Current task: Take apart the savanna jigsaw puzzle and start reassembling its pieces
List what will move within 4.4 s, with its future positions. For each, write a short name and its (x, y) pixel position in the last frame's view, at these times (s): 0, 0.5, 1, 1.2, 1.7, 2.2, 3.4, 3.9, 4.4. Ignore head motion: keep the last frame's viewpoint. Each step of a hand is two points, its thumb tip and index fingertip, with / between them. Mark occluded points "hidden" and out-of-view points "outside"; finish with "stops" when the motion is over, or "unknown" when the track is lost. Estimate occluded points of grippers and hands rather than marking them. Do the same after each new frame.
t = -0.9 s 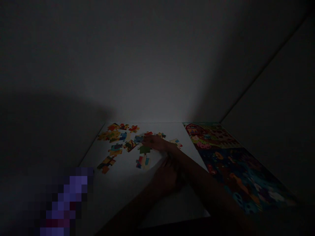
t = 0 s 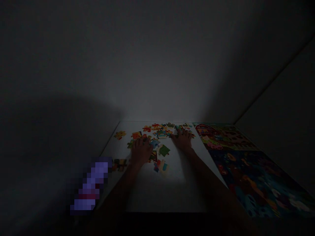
plain green jigsaw piece: (164, 151) (157, 151) (184, 131) stops
left hand: (152, 146)/(149, 138) (181, 161)/(178, 150) unknown
right hand: (172, 135)/(179, 129) (160, 133)/(160, 132) (170, 133)/(169, 124) (182, 181)/(189, 163) (183, 152)/(192, 146) (169, 144)/(170, 137) (166, 140)/(162, 140) (173, 166)/(183, 153) (151, 145)/(152, 137)

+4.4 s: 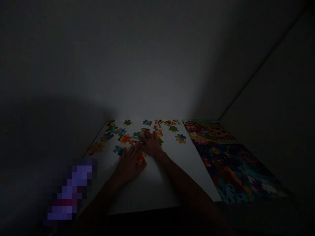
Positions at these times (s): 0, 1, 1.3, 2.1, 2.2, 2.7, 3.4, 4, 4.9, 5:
yellow and teal jigsaw piece: hidden (167, 148) (164, 149) (150, 156) (150, 156) (147, 154) (142, 165) hidden hidden hidden
green and yellow jigsaw piece: hidden (157, 141) (157, 141) (158, 142) (158, 142) (165, 142) (160, 154) (160, 154) hidden hidden
orange striped jigsaw piece: hidden (157, 133) (157, 133) (157, 133) (157, 133) (157, 133) (158, 134) (159, 141) hidden hidden
left hand: (144, 161)/(142, 147) (141, 138)/(141, 135) (141, 138)/(143, 135) (200, 196)/(207, 187) (212, 211)/(224, 207) (164, 162)/(168, 154) (144, 166)/(147, 156) (147, 152)/(147, 144) (158, 159)/(155, 149) (158, 159)/(155, 149)
right hand: (140, 144)/(140, 136) (167, 142)/(169, 147) (164, 145)/(163, 142) (157, 145)/(161, 137) (158, 146)/(161, 138) (165, 141)/(166, 137) (158, 134)/(163, 133) (161, 139)/(163, 139) (157, 157)/(158, 148) (157, 154)/(159, 146)

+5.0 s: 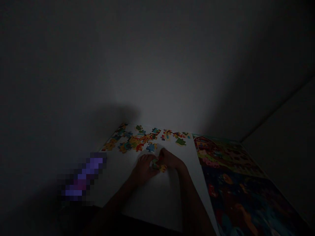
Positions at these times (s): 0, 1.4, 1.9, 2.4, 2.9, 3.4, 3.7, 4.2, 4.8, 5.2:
stack of jigsaw pieces: (157, 164) (152, 163) (147, 152) (149, 152) (150, 150) (149, 148) (148, 149) (149, 153) (148, 150) (149, 150)
plain green jigsaw piece: (181, 142) (181, 142) (177, 147) (156, 153) hidden hidden hidden hidden hidden hidden
orange and brown jigsaw piece: hidden (176, 135) (176, 135) (176, 135) (176, 135) (175, 140) (172, 142) (159, 163) (159, 165) (156, 153)
left hand: (158, 171)/(157, 159) (152, 163)/(155, 161) (148, 156)/(148, 157) (150, 161)/(150, 157) (152, 154)/(150, 155) (149, 149)/(150, 150) (148, 150)/(150, 150) (152, 153)/(150, 157) (150, 149)/(152, 149) (150, 148)/(153, 149)
right hand: (158, 165)/(161, 157) (155, 148)/(159, 142) (174, 150)/(180, 145) (158, 152)/(158, 150) (168, 139)/(169, 135) (172, 142)/(178, 140) (170, 141)/(174, 140) (150, 142)/(149, 141) (163, 172)/(163, 165) (156, 158)/(159, 156)

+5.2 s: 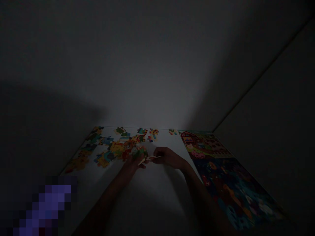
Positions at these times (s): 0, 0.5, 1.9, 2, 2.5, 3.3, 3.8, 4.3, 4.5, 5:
stack of jigsaw pieces: (141, 156) (142, 156) (137, 153) (139, 155) (138, 154) (137, 152) (135, 152) (136, 156) (136, 156) (145, 160)
cream and green jigsaw piece: (173, 132) hidden (153, 142) (143, 143) hidden hidden hidden hidden hidden hidden
yellow patterned jigsaw piece: (154, 132) (154, 132) (154, 132) (154, 132) (154, 132) (154, 132) (154, 132) (154, 135) (154, 136) (154, 139)
left hand: (144, 154)/(145, 154) (143, 154)/(144, 154) (141, 153)/(140, 152) (141, 152)/(140, 150) (135, 147)/(136, 150) (137, 157)/(131, 158) (137, 152)/(136, 149) (137, 150)/(135, 151) (137, 152)/(135, 154) (148, 166)/(145, 155)
right hand: (152, 163)/(154, 160) (163, 137)/(160, 132) (155, 145)/(155, 145) (146, 149)/(146, 148) (155, 138)/(158, 135) (150, 140)/(148, 135) (137, 141)/(143, 143) (155, 138)/(156, 136) stops

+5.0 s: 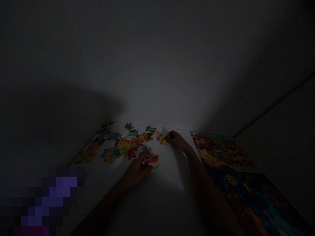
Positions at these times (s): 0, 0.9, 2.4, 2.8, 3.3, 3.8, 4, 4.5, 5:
stack of jigsaw pieces: (151, 161) (156, 187) (155, 193) (155, 193) (155, 171) (147, 153) (157, 179) (154, 172) (147, 154)
blue jigsaw piece: hidden (149, 155) (155, 160) (155, 160) (155, 160) (155, 160) (155, 160) hidden hidden
orange jigsaw piece: (142, 139) (142, 139) (142, 139) (143, 147) (155, 142) (155, 136) (159, 150) (159, 160) (159, 160)
left hand: (153, 169)/(152, 156) (154, 190)/(157, 186) (151, 202)/(157, 198) (151, 201)/(158, 199) (152, 172)/(153, 170) (146, 156)/(147, 156) (152, 178)/(153, 175) (153, 176)/(153, 172) (146, 160)/(147, 153)
right hand: (166, 139)/(167, 136) (156, 157)/(157, 151) (144, 150)/(145, 146) (142, 154)/(144, 143) (157, 140)/(155, 139) (160, 134)/(159, 133) (159, 144)/(158, 143) (154, 147)/(155, 139) (151, 138)/(156, 136)

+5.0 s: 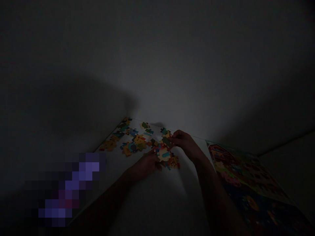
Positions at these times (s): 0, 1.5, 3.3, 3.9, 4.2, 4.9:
stack of jigsaw pieces: (163, 154) (158, 151) (168, 167) (158, 160) (157, 166) (136, 186)
yellow patterned jigsaw piece: hidden (171, 134) (183, 141) stops
teal and brown jigsaw piece: (165, 132) (165, 132) (167, 146) (163, 154) hidden hidden
left hand: (161, 159)/(162, 153) (159, 155)/(159, 153) (167, 172)/(167, 171) (161, 164)/(161, 162) (160, 169)/(161, 165) (135, 196)/(139, 179)
right hand: (170, 139)/(174, 138) (173, 136)/(174, 132) (167, 151)/(169, 145) (166, 155)/(165, 150) (157, 146)/(157, 146) (130, 156)/(136, 146)

